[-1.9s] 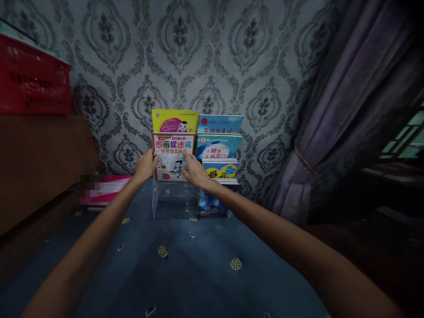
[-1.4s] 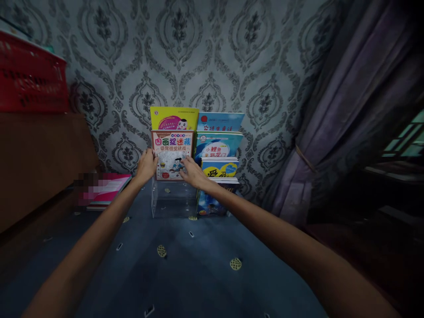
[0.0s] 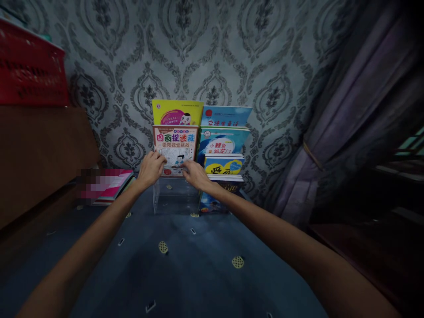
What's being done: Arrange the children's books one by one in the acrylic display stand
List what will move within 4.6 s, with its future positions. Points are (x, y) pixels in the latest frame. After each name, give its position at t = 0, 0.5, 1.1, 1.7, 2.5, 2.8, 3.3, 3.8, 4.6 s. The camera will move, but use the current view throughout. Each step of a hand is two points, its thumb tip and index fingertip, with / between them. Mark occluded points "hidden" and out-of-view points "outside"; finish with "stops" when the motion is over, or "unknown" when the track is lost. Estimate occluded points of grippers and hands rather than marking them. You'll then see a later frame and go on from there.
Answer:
pink picture puzzle book: (107, 184) (107, 184) (107, 184) (107, 184) (107, 184) (108, 183) (108, 186) (109, 186) (117, 214)
left hand: (163, 162)/(166, 163) (162, 161)/(167, 159) (161, 161)/(165, 161) (159, 163)/(164, 162) (140, 190)/(145, 189) (119, 193)/(109, 185) (112, 200)/(110, 190) (107, 200)/(110, 197) (136, 229)/(139, 230)
right hand: (183, 171)/(179, 167) (183, 170)/(178, 167) (182, 171)/(176, 168) (182, 174)/(177, 170) (174, 228)/(166, 226) (174, 241)/(166, 240) stops

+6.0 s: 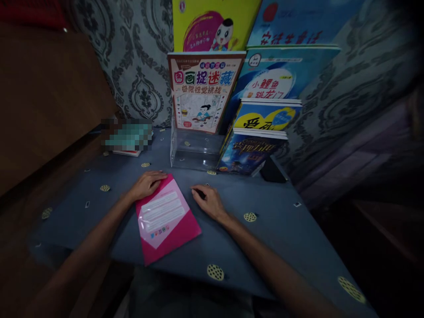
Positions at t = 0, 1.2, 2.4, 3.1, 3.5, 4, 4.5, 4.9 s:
pink picture puzzle book: (164, 216) (168, 215) (172, 214) (173, 214) (173, 213) (175, 203) (170, 203) (170, 202)
left hand: (160, 181)/(168, 177) (162, 184)/(168, 174) (184, 193)/(194, 188) (187, 188)/(196, 185) (187, 188)/(195, 185) (187, 180)/(195, 177) (183, 174)/(189, 175) (186, 178)/(189, 179)
right hand: (193, 191)/(188, 190) (172, 194)/(172, 183) (195, 197)/(193, 184) (191, 226)/(186, 210) (181, 254)/(180, 222) (188, 254)/(179, 224) (156, 259)/(149, 230) (145, 250)/(137, 229)

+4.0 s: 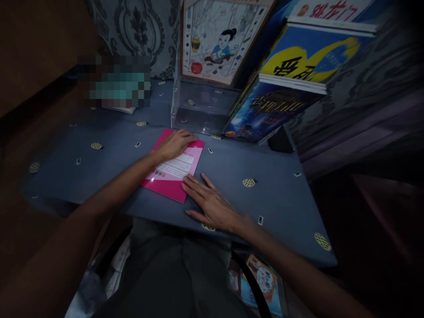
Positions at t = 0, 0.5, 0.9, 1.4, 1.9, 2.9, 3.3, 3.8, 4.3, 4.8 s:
pink picture puzzle book: (175, 163) (171, 163) (171, 161) (170, 165) (168, 163) (179, 148) (191, 133) (173, 163) (175, 167) (174, 167)
left hand: (188, 142)/(197, 140) (185, 136)/(191, 137) (187, 139)/(191, 141) (169, 139)/(175, 136) (161, 143)/(159, 135) (175, 135)/(169, 117) (172, 127)/(168, 111) (163, 164)/(169, 154) (153, 165)/(169, 158) (162, 142)/(170, 135)
right hand: (186, 210)/(178, 185) (154, 214)/(147, 189) (144, 206)/(135, 188) (184, 171)/(182, 156) (191, 155)/(193, 141) (202, 149)/(195, 146) (216, 142)/(204, 141) (199, 171)/(188, 167) (203, 179)/(191, 175) (165, 154)/(164, 141)

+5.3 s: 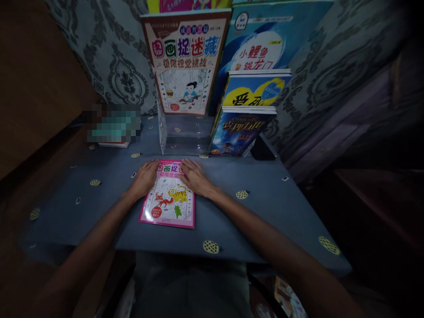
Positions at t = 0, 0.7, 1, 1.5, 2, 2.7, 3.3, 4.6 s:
pink picture puzzle book: (170, 192) (158, 194) (149, 192) stops
left hand: (155, 171)/(161, 163) (153, 167)/(163, 156) (152, 168)/(163, 157) (147, 171)/(157, 163) (146, 170)/(153, 164) (170, 198)/(168, 185) (169, 197)/(166, 193) (141, 186)/(144, 178)
right hand: (178, 176)/(177, 165) (187, 175)/(181, 172) (183, 181)/(177, 179) (185, 179)/(178, 178) (185, 180)/(179, 178) (186, 179)/(180, 176) (185, 179)/(179, 176) (146, 245)/(136, 244)

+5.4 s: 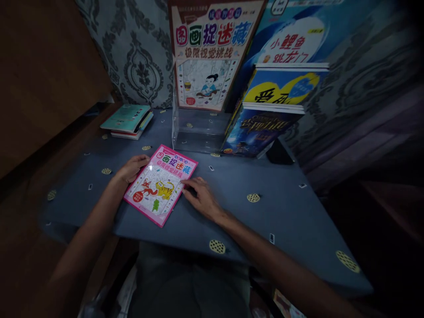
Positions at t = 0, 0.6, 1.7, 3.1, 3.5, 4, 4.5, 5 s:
pink picture puzzle book: (162, 183) (166, 184) (172, 178) (162, 183) (161, 179) (163, 180) (165, 176) (169, 175)
left hand: (157, 160)/(149, 162) (159, 160)/(160, 161) (200, 178)/(197, 177) (172, 189)/(174, 180) (172, 182)/(175, 176) (159, 211)/(170, 194) (168, 209)/(173, 194) (170, 203)/(172, 201)
right hand: (182, 190)/(178, 184) (189, 184)/(182, 181) (209, 161)/(203, 166) (194, 177)/(192, 178) (192, 161)/(188, 164) (194, 165)/(187, 164) (193, 166)/(185, 163) (180, 194)/(169, 193)

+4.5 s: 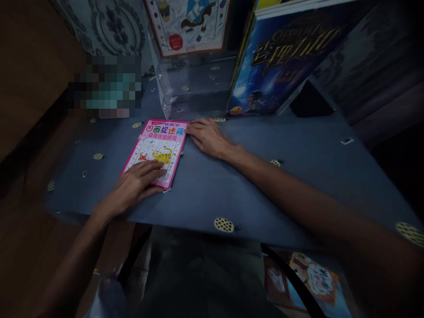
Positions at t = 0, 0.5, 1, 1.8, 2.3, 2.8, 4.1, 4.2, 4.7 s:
pink picture puzzle book: (156, 154) (158, 151) (157, 149) (153, 156) (160, 157) (161, 163) (159, 132) (162, 135) (169, 151)
left hand: (163, 189)/(168, 173) (162, 183)/(167, 181) (161, 187)/(166, 182) (161, 166)/(166, 152) (156, 142)/(154, 131) (146, 137)/(144, 132) (105, 97)/(133, 107) (108, 99)/(136, 108) (160, 165)/(163, 151)
right hand: (190, 138)/(181, 136) (175, 171)/(162, 172) (171, 186)/(162, 188) (167, 203)/(167, 200) (172, 155)/(174, 138) (175, 151)/(174, 135) (181, 115)/(178, 111) (186, 122)/(181, 114) (186, 168)/(191, 143)

